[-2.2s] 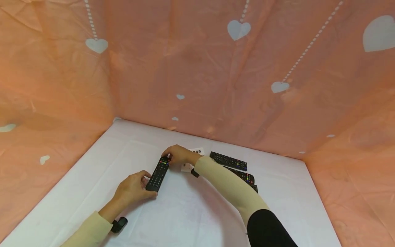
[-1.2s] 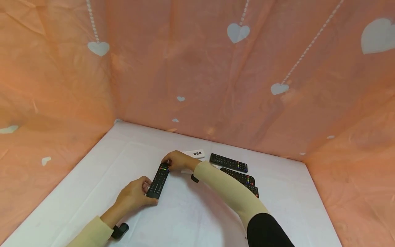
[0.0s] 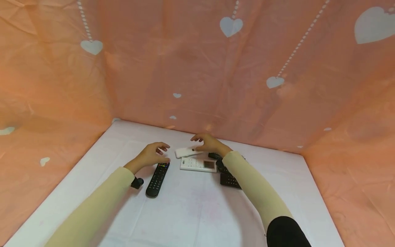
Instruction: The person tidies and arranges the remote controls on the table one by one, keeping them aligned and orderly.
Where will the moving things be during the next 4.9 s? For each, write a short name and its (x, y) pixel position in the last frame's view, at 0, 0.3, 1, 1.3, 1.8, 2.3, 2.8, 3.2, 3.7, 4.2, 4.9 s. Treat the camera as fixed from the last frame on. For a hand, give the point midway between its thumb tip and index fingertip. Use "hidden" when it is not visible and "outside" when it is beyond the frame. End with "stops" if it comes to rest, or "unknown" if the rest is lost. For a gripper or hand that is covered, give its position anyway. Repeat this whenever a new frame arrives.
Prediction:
small white remote with three dark buttons: (188, 152) (188, 152) (188, 151) (188, 151) (187, 150) (185, 149) (184, 149) (183, 151) (183, 155) (182, 161) (176, 171)
left hand: (167, 154) (171, 153) (174, 153) (175, 154) (174, 153) (171, 153) (169, 155) (169, 159) (171, 163) (172, 173) (165, 183)
right hand: (190, 145) (195, 145) (197, 149) (196, 149) (195, 148) (193, 146) (191, 145) (191, 145) (191, 147) (186, 151) (178, 159)

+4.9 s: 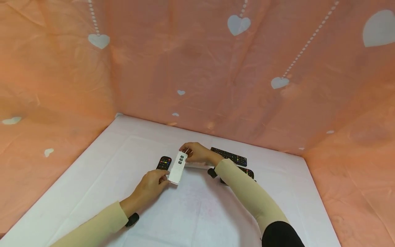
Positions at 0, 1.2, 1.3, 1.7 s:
small white remote with three dark buttons: (178, 168) (172, 179) (171, 179) (169, 177)
left hand: (167, 179) (167, 193) (166, 193) (165, 189)
right hand: (180, 156) (174, 166) (173, 166) (171, 161)

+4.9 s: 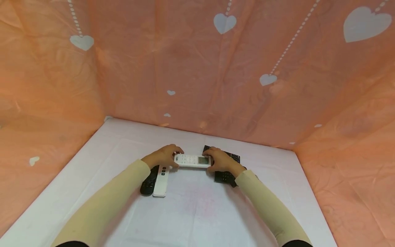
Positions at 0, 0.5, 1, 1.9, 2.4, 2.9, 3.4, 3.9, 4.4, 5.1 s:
white remote with display screen: (193, 161) (189, 162) (188, 162) (186, 164) (184, 168) (181, 172) (177, 175) (175, 177) (173, 178) (178, 182)
left hand: (179, 161) (175, 164) (174, 165) (173, 170) (172, 174) (171, 182) (169, 188) (169, 190) (170, 191) (174, 181)
right hand: (202, 163) (200, 162) (199, 159) (199, 155) (195, 156) (190, 158) (183, 159) (179, 161) (176, 162) (185, 159)

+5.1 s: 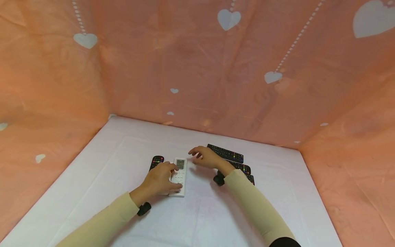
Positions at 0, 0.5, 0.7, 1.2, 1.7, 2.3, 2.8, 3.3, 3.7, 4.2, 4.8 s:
long rectangular black remote: (226, 154) (226, 154) (226, 154) (229, 150) (226, 148) (227, 150) (226, 149) (220, 147) (216, 147) (217, 146) (214, 148)
left hand: (177, 180) (185, 160) (192, 154) (203, 147) (209, 148) (207, 149) (206, 151) (201, 151) (199, 154) stops
right hand: (189, 157) (222, 154) (231, 153) (235, 154) (236, 156) (234, 157) (235, 154) (231, 151) (230, 148) (230, 146) (228, 145)

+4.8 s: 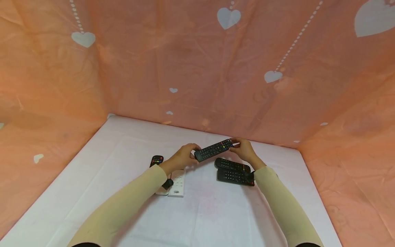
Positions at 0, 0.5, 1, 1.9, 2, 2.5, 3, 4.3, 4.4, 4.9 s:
long rectangular black remote: (214, 150) (211, 153) (209, 159) (199, 169) (197, 170) (192, 173) (191, 173) stops
left hand: (198, 156) (197, 163) (198, 169) (192, 184) (190, 186) (188, 187) stops
right hand: (227, 144) (225, 146) (219, 147) (203, 152) (202, 153) (194, 155) (192, 157) (190, 159) (191, 158) (194, 156)

